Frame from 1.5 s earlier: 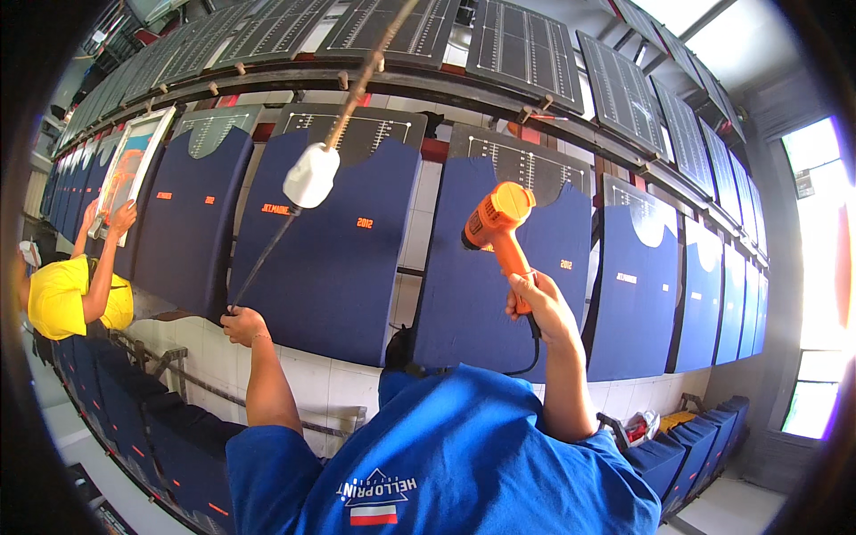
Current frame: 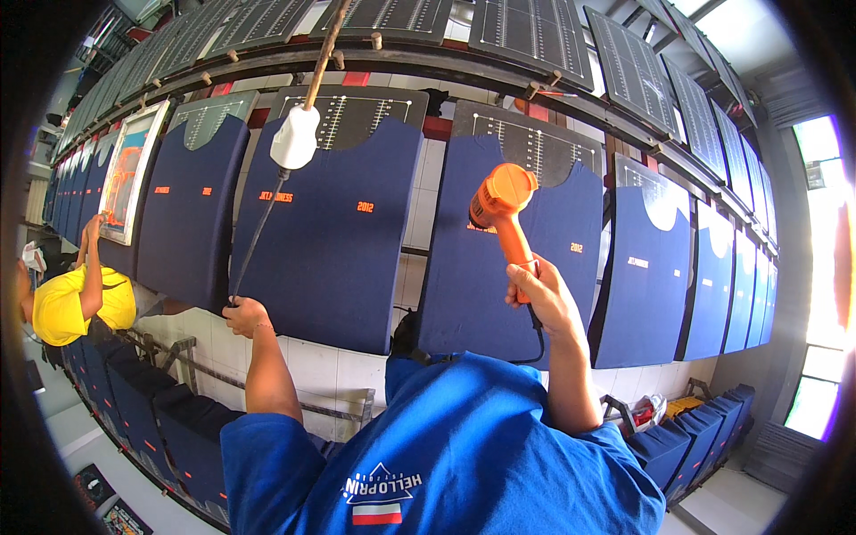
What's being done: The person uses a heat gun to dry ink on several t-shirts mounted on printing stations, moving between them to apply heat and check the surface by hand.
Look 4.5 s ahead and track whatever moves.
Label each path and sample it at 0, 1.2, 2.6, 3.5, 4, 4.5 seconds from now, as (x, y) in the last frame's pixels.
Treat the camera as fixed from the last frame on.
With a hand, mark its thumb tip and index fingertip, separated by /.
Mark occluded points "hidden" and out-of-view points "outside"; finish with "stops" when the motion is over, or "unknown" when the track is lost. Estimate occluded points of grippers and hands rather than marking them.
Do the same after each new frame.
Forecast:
orange heat gun: (504, 209) (520, 213) (539, 220) (433, 242) (231, 216) (235, 174)
power cord with white plug socket: (294, 139) (291, 138) (291, 130) (319, 137) (189, 130) (275, 158)
left hand: (232, 299)/(230, 311) (233, 299)/(229, 310) (232, 299)/(228, 311) (218, 299)/(207, 303) (158, 279)/(158, 282) (163, 279)/(161, 281)
right hand: (510, 266)/(509, 269) (526, 270)/(527, 275) (547, 273)/(545, 279) (442, 302)/(436, 295) (238, 267)/(253, 267) (236, 218)/(250, 219)

